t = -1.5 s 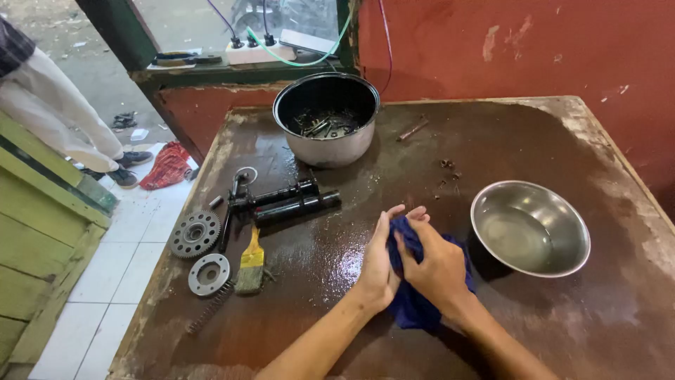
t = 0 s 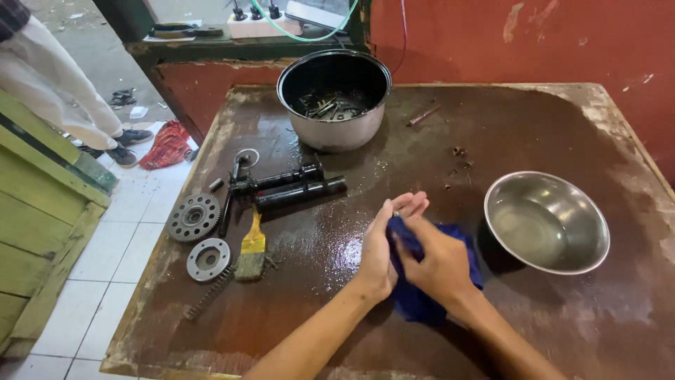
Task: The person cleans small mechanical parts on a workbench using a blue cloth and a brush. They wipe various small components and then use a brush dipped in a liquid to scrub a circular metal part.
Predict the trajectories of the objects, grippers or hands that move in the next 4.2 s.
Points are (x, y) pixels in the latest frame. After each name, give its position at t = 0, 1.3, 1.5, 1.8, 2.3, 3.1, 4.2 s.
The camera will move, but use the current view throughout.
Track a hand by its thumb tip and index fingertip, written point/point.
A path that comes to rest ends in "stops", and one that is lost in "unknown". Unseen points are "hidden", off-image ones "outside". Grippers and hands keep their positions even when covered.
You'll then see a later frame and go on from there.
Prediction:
left hand: (385, 203)/(411, 197) (381, 204)/(392, 192) (388, 206)/(400, 193) (388, 206)/(403, 198) (373, 199)/(388, 192) (380, 201)/(408, 202) (393, 204)/(426, 201)
right hand: (398, 241)/(402, 219) (394, 250)/(398, 225) (395, 242)/(404, 222) (401, 232)/(411, 214) (389, 247)/(395, 224) (399, 228)/(404, 211) (415, 217)/(424, 206)

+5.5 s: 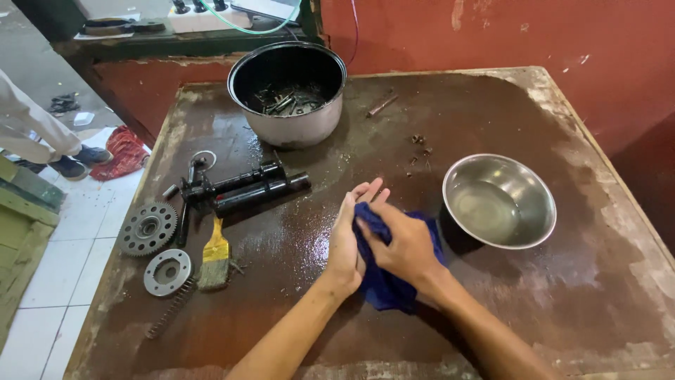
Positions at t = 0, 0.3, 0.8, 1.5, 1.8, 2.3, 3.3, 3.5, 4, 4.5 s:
left hand: (346, 196)/(369, 185) (344, 196)/(366, 182) (353, 200)/(379, 195) (341, 199)/(365, 192) (340, 194)/(363, 184) (359, 202)/(382, 197) (348, 197)/(368, 187) (357, 197)/(382, 191) (346, 199)/(367, 191) (358, 197)/(382, 191)
right hand: (361, 226)/(367, 206) (361, 235)/(368, 215) (371, 219)/(378, 202) (361, 234)/(366, 214) (358, 239)/(361, 219) (375, 222)/(381, 206) (362, 244)/(365, 222) (381, 214)/(389, 201) (363, 239)/(366, 219) (383, 210)/(391, 195)

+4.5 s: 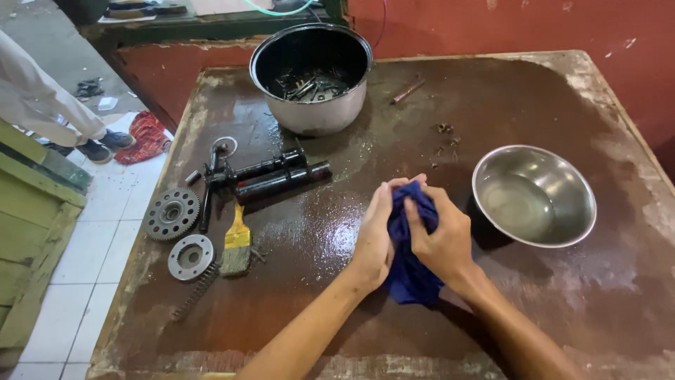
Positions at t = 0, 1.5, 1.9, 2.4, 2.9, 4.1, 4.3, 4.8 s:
blue cloth: (407, 248) (404, 267) (408, 247) (395, 255) (404, 252) (411, 242) (396, 246) (392, 253)
small metal nut: hidden hidden hidden hidden hidden (400, 186) (383, 190) (380, 198)
left hand: (380, 188)/(406, 183) (377, 189)/(396, 179) (349, 192)/(357, 197) (239, 221)/(225, 214) (333, 201)/(326, 196) (388, 177)/(408, 178) (370, 193)/(388, 186) (366, 194)/(384, 184)
right hand: (406, 204)/(415, 188) (384, 231)/(391, 215) (422, 203)/(432, 194) (394, 229)/(404, 215) (394, 233)/(404, 216) (420, 202)/(436, 188) (395, 206)/(404, 192) (390, 211)/(396, 192)

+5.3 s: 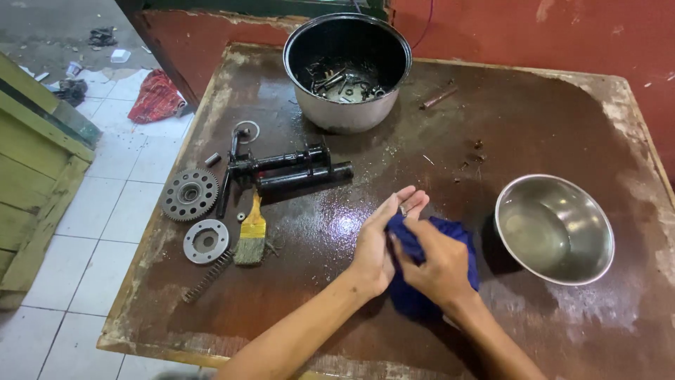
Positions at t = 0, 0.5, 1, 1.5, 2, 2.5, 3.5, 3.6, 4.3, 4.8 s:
left hand: (392, 198)/(412, 188) (404, 208)/(420, 195) (406, 215)/(422, 204) (404, 215)/(424, 211) (397, 210)/(417, 205) (405, 218)/(413, 213) (397, 209)/(425, 206) (406, 214)/(428, 202) (402, 209)/(422, 199) (394, 203)/(425, 193)
right hand: (397, 241)/(407, 223) (412, 219)/(428, 205) (423, 214)/(437, 206) (420, 216)/(441, 208) (397, 241)/(410, 224) (406, 237)/(418, 217) (416, 223)/(428, 208) (420, 220)/(433, 203) (405, 234)/(415, 217) (406, 232)/(418, 213)

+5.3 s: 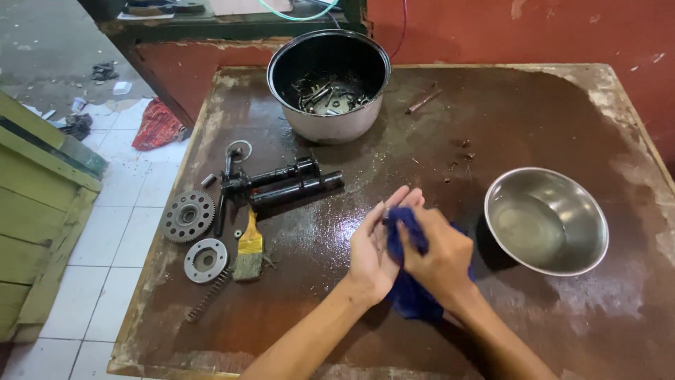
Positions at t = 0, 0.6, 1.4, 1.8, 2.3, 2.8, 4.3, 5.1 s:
blue cloth: (409, 268) (414, 266) (407, 265) (406, 265) (429, 256) (431, 253) (411, 267) (411, 264)
left hand: (380, 206)/(407, 192) (387, 203)/(415, 196) (268, 231)/(275, 204) (297, 223)/(302, 205) (468, 158)/(471, 144) (458, 162)/(455, 159) (376, 219)/(394, 215) (370, 207)/(399, 200)
right hand: (399, 224)/(408, 208) (402, 225)/(413, 209) (408, 237)/(419, 227) (410, 241)/(421, 224) (423, 249)/(437, 235) (424, 241)/(437, 226) (392, 236)/(400, 214) (393, 226)/(403, 210)

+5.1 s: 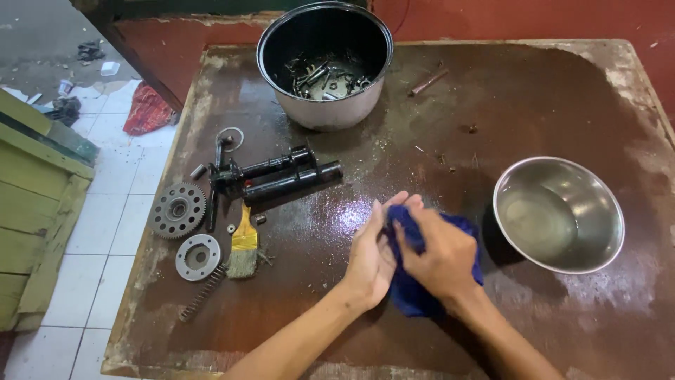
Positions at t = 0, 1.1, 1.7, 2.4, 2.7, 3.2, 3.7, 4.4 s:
left hand: (373, 203)/(403, 194) (398, 217)/(425, 211) (398, 215)/(426, 208) (395, 217)/(413, 204) (403, 223)/(419, 208) (397, 217)/(414, 208) (381, 208)/(414, 197) (377, 210)/(410, 200)
right hand: (396, 223)/(408, 206) (417, 221)/(429, 208) (411, 227)/(425, 213) (423, 220)/(436, 207) (428, 219)/(439, 209) (426, 221)/(440, 209) (406, 228)/(414, 213) (391, 245)/(398, 225)

